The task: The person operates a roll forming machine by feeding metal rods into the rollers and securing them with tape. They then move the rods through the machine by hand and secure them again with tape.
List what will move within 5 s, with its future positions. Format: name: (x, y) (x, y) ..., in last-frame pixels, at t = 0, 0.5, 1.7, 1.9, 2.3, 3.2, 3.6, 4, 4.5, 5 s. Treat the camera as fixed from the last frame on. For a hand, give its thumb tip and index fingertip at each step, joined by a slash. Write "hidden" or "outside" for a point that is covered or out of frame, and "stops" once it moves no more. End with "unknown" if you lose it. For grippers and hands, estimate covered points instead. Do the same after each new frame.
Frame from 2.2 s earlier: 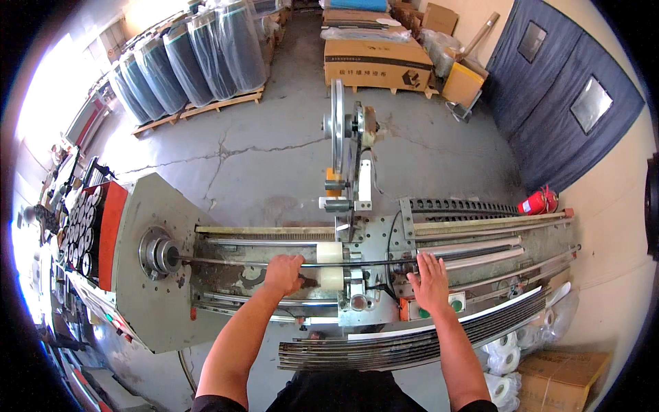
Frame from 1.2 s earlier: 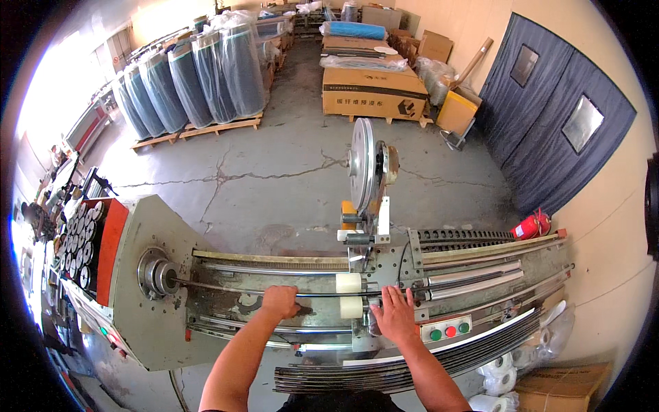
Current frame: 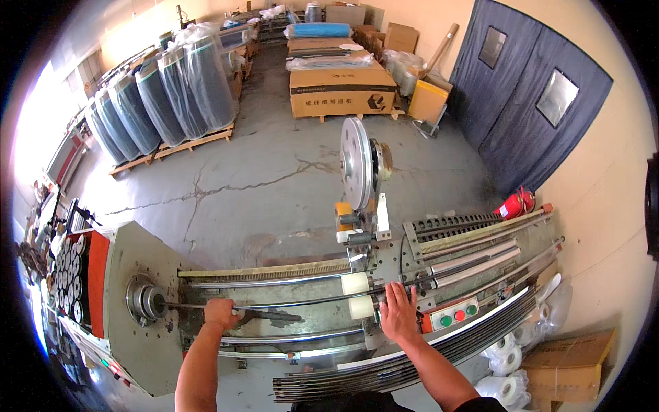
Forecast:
long dark metal rod: (301, 303) (298, 302) (286, 304) (284, 305) (278, 303) (288, 299) (291, 300) (290, 300) (294, 299) (300, 298)
left hand: (242, 318)/(233, 309) (317, 317)/(311, 300) (254, 318)/(249, 307) (310, 315)/(305, 299) (336, 306)/(337, 295) (273, 310)/(266, 297) (337, 309)/(331, 287) (316, 310)/(309, 290) (264, 311)/(256, 294) (309, 310)/(301, 289)

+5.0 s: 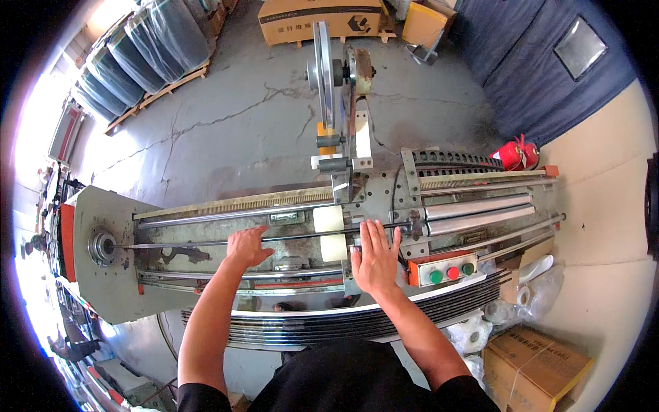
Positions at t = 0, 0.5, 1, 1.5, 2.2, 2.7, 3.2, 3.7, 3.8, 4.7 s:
long dark metal rod: (257, 240) (248, 240) (245, 240) (250, 241) (254, 244) (252, 243) (243, 244) (247, 241) (248, 239) (228, 243)
small strip of white tape: hidden hidden hidden (340, 187) (344, 187) (343, 189) (342, 196) (372, 283) (386, 287) hidden
left hand: (272, 253)/(264, 228) (307, 257)/(311, 224) (246, 255)/(244, 229) (252, 255)/(248, 232) (259, 251)/(252, 228) (308, 252)/(305, 226) (327, 252)/(325, 232) (326, 250)/(322, 228) (325, 250)/(321, 229) (332, 240)/(321, 202)
right hand: (354, 250)/(365, 224) (358, 248)/(369, 224) (365, 247)/(373, 224) (362, 248)/(370, 225) (337, 194)/(343, 199) (336, 197)/(347, 197) (352, 193)/(347, 199) (380, 279)/(373, 283) (392, 285)/(386, 287) (386, 272)/(384, 262)

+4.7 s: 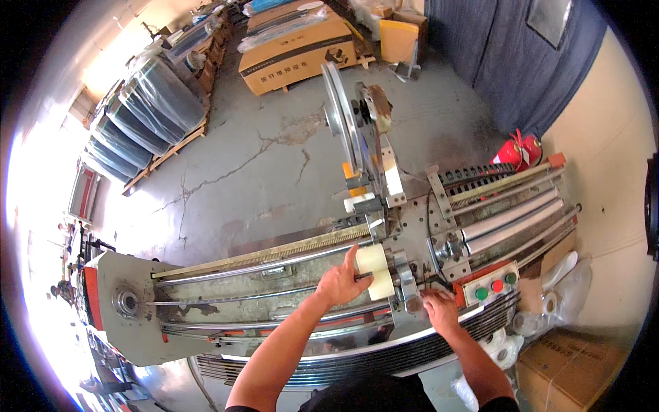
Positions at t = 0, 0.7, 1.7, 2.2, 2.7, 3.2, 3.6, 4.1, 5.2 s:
long dark metal rod: (257, 296) (264, 301) (274, 299) (274, 299) (275, 295) (270, 298) (272, 295) (268, 298) (274, 298)
small strip of white tape: hidden (436, 333) (433, 331) (430, 323) (426, 319) (409, 299) (381, 283) (381, 283) (375, 283)
silver tape reel: (342, 117) (342, 117) (348, 113) (362, 141) stops
left hand: (368, 281)/(351, 244) (384, 281)/(364, 248) (366, 153)/(347, 128) (353, 252)/(336, 221) (374, 279)/(355, 242) (373, 276)/(360, 254) (373, 276)/(365, 260) (374, 276)/(373, 277) (369, 277)/(360, 270)
right hand: (428, 305)/(424, 294) (431, 334)/(438, 324) (425, 332)/(434, 322) (428, 326)/(434, 315) (426, 330)/(434, 316) (407, 312)/(418, 296) (380, 290)/(392, 281) (383, 290)/(392, 282) (400, 268)/(391, 276)

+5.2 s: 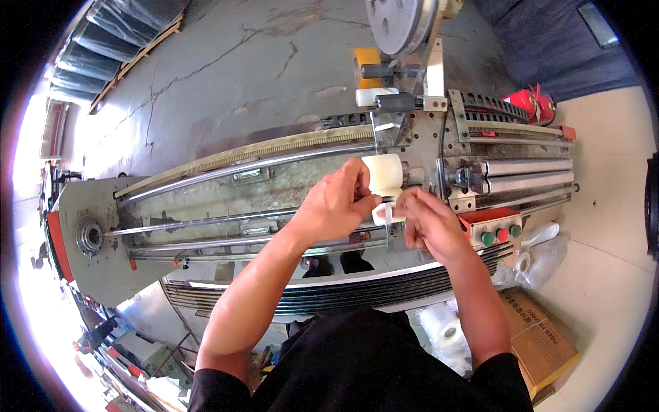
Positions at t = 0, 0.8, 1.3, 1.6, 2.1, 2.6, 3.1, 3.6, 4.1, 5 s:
long dark metal rod: (242, 216) (247, 218) (259, 208) (263, 210) (264, 226) (246, 222) (254, 263) (318, 307) (317, 314) (281, 318)
left hand: (371, 197)/(359, 187) (383, 200)/(379, 197) (372, 191)/(365, 186) (371, 196)/(365, 190) (380, 212)/(376, 206) (180, 203)/(154, 207) (209, 251)/(215, 253) (312, 304)/(316, 305) (311, 304)/(318, 317) (184, 285)/(187, 287)
right hand: (411, 192)/(398, 199) (382, 211)/(373, 214) (378, 325)/(371, 314) (415, 233)/(422, 222) (361, 277)/(359, 254) (334, 203)/(327, 206) (494, 229)/(485, 218) (495, 267)/(490, 267) (482, 263)/(480, 270) (302, 313)/(306, 307)

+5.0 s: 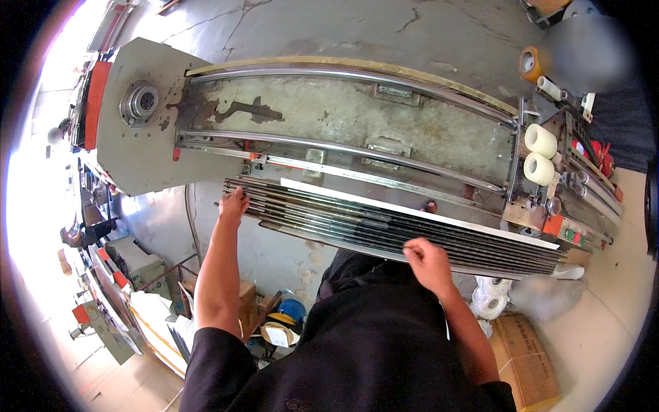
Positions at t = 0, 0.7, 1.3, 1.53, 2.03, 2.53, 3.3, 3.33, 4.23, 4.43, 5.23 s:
long dark metal rod: (371, 243) (471, 253) (568, 193) (559, 185) (565, 176) (563, 177) (567, 189) (567, 189) (567, 189) (568, 187) (573, 183)
left hand: (240, 186)/(243, 190) (250, 192)/(256, 195) (385, 138)/(381, 134) (393, 120)/(392, 114) (405, 96)/(398, 81) (526, 120)/(519, 108) (507, 162)/(498, 165) (511, 164)/(500, 167) (545, 169)/(537, 175) (547, 184)/(539, 185) (547, 168)/(551, 141)
right hand: (406, 251)/(409, 246) (443, 252)/(447, 245) (561, 192)/(566, 182) (559, 185)/(566, 175) (555, 178)/(560, 167) (557, 182)/(562, 170) (559, 194)/(565, 182) (558, 194)/(565, 183) (559, 194)/(566, 182) (560, 192)/(566, 180) (563, 187)/(568, 176)

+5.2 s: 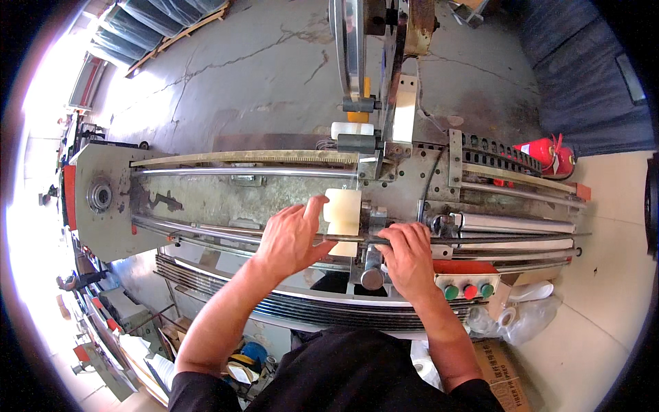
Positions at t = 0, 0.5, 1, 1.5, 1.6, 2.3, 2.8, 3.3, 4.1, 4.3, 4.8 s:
long dark metal rod: (396, 241) (397, 243) (395, 240) (392, 230) (393, 228) (404, 222) (402, 223) (400, 222) (280, 217) (229, 213) (186, 201)
left hand: (330, 237)/(329, 205) (334, 249)/(332, 213) (336, 243)/(333, 213) (302, 228)/(303, 219) (305, 228)/(305, 213) (340, 253)/(344, 215) (350, 251)/(353, 214) (345, 253)/(349, 214) (259, 237)/(259, 206) (212, 234)/(210, 201) (143, 224)/(135, 196)
right hand: (380, 248)/(383, 234) (378, 251)/(382, 236) (378, 247)/(386, 235) (385, 236)/(393, 223) (392, 235)/(397, 223) (471, 306)/(501, 299) (437, 300)/(441, 289) (352, 326)/(348, 319) (238, 314)/(235, 307) (214, 307)/(212, 299) (170, 301)/(161, 286)

